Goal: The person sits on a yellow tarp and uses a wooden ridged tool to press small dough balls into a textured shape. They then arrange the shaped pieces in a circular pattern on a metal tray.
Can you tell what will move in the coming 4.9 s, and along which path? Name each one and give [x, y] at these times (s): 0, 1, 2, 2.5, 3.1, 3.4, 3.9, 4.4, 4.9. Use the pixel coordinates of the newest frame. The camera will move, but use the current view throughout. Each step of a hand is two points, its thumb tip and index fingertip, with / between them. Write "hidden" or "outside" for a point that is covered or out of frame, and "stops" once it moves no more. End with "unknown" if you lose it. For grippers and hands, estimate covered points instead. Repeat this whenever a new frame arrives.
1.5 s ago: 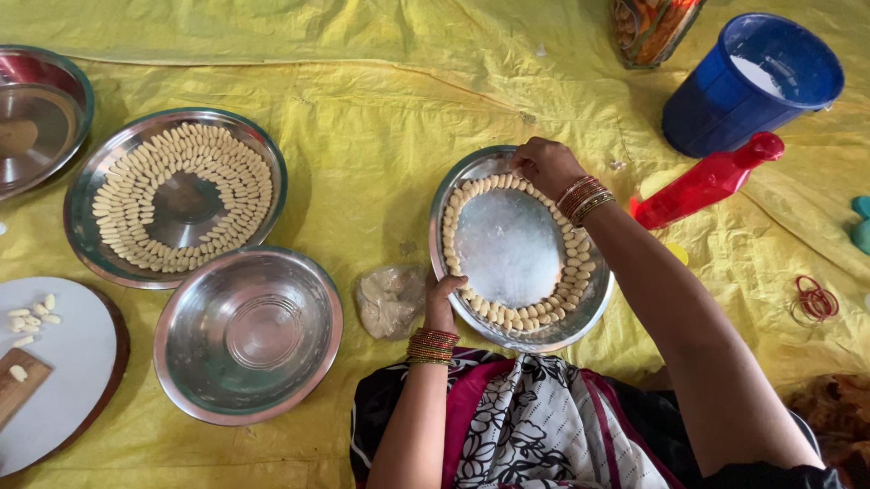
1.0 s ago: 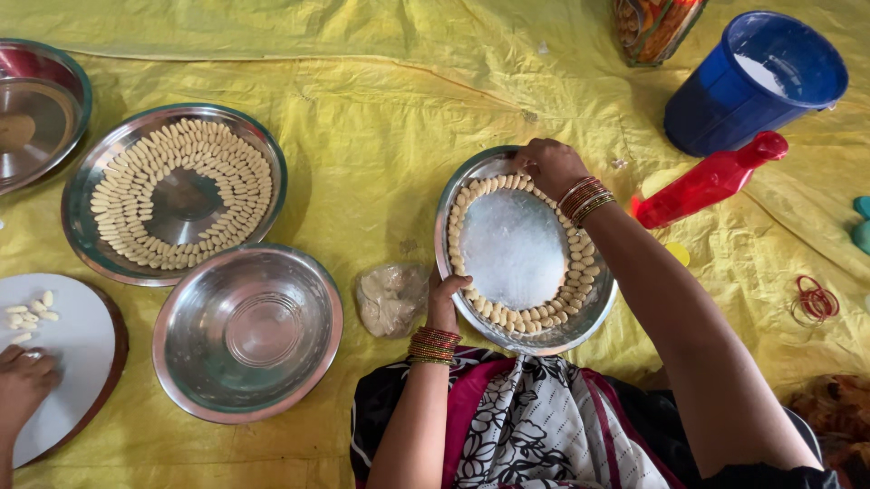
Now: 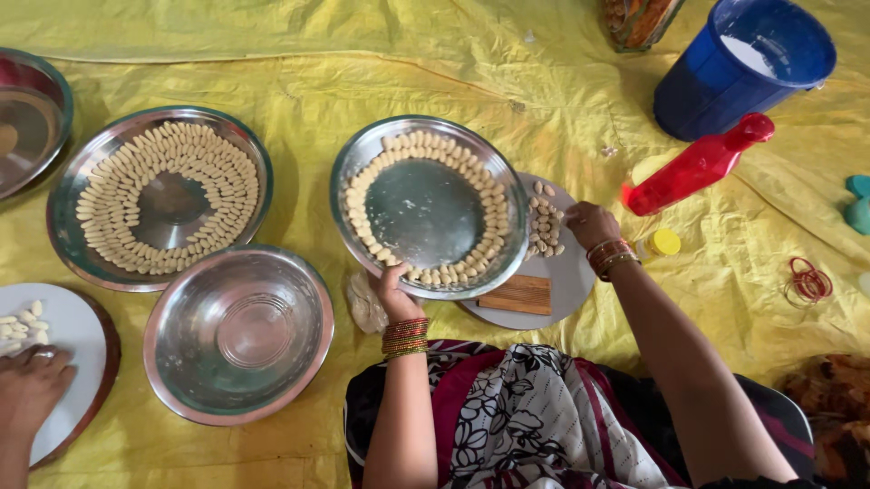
steel tray with a ring of dough pieces: [430, 206] [495, 226] [513, 243] [507, 239] [436, 208] [452, 212] [503, 236] stops
small ridged dough piece: [563, 217] [537, 153] [496, 159] [497, 161] hidden hidden hidden hidden hidden
small ridged dough piece: hidden hidden hidden hidden [558, 214] [559, 215] [502, 159] [480, 157] hidden
left hand: [400, 268]/[382, 246] [437, 270]/[425, 247] [451, 276]/[448, 253] [447, 274]/[442, 253] [412, 266]/[382, 238] [421, 268]/[391, 238] [447, 272]/[441, 241] stops
right hand: [569, 219]/[569, 214] [545, 157]/[542, 149] [497, 162]/[491, 158] [521, 143]/[514, 139] [566, 217]/[562, 211] [565, 213]/[568, 209] [510, 159]/[507, 152] [488, 163]/[486, 161] [509, 150]/[506, 148]

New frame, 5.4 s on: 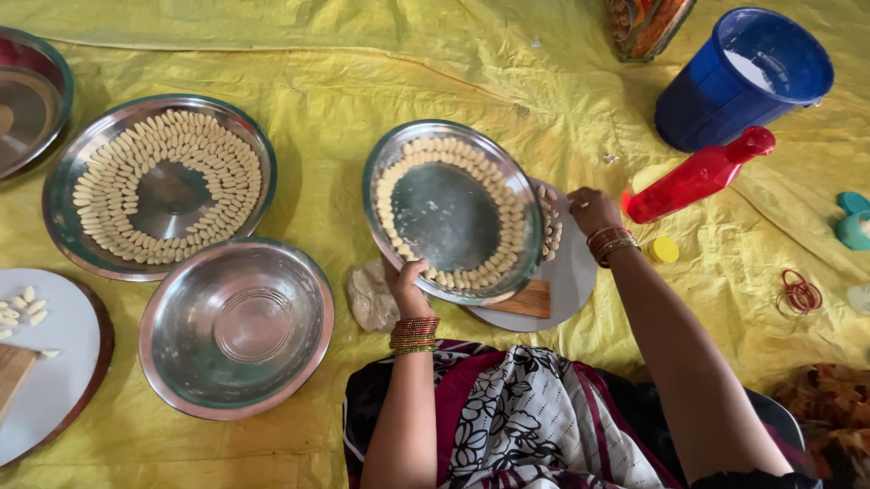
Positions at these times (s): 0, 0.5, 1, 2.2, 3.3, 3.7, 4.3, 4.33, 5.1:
steel tray with a ring of dough pieces: [453, 212] [440, 205] [487, 222] [505, 236] [451, 209] [461, 213] [459, 211] [460, 211] [500, 234]
small ridged dough piece: hidden [554, 211] [552, 162] [507, 153] hidden hidden hidden hidden hidden
small ridged dough piece: hidden hidden hidden hidden [546, 192] [558, 191] [555, 183] [556, 180] [476, 167]
left hand: [420, 263]/[392, 232] [410, 261]/[385, 234] [437, 265]/[424, 236] [451, 267]/[440, 234] [414, 262]/[393, 237] [422, 261]/[398, 231] [420, 260]/[395, 232] [421, 260]/[396, 232] [451, 268]/[436, 233]
right hand: [572, 204]/[569, 197] [562, 209]/[557, 206] [557, 162]/[553, 154] [512, 152]/[508, 143] [553, 193]/[558, 190] [561, 192]/[564, 182] [559, 185]/[564, 180] [561, 180]/[564, 175] [483, 170]/[478, 159]

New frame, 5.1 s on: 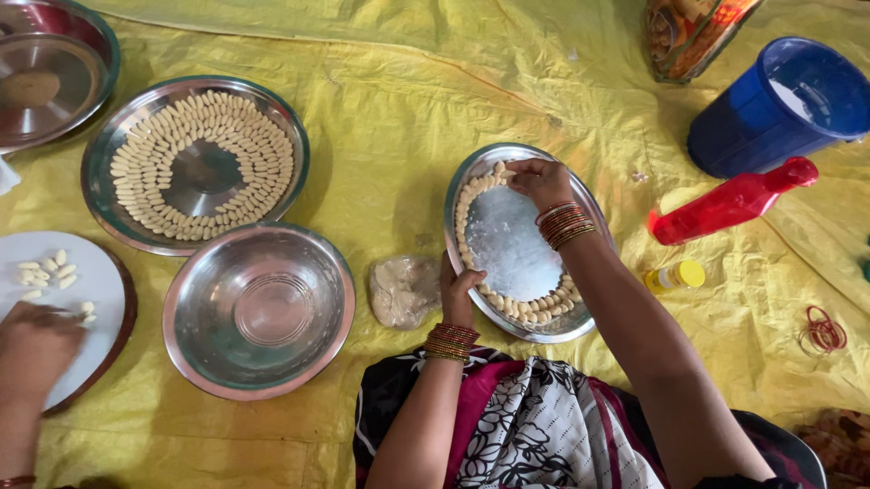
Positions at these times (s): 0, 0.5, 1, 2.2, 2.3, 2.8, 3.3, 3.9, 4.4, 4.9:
right hand: [515, 177]/[511, 167] [516, 164]/[510, 162] [512, 165]/[512, 161] [551, 200]/[547, 200] [547, 200]/[548, 202] [536, 179]/[525, 169] [516, 177]/[514, 170] [513, 180]/[513, 167] [513, 175]/[517, 169] [561, 175]/[553, 168]

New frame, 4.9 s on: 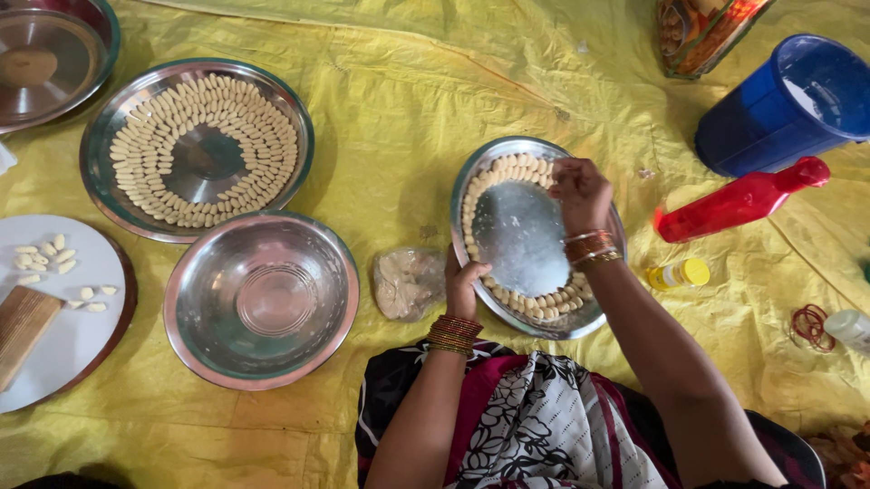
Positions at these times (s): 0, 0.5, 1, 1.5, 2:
steel tray with a ring of dough pieces: [537, 238] [464, 199] [455, 202] [495, 214] [562, 263]
small ridged dough piece: hidden hidden [581, 240] [611, 192] [533, 177]
left hand: [483, 265]/[468, 227] [434, 255]/[406, 225] [422, 255]/[405, 239] [451, 256]/[434, 229] [490, 268]/[485, 239]
right hand: [566, 172]/[559, 164] [612, 235]/[602, 231] [588, 238]/[590, 235] [616, 194]/[617, 186] [541, 183]/[539, 171]

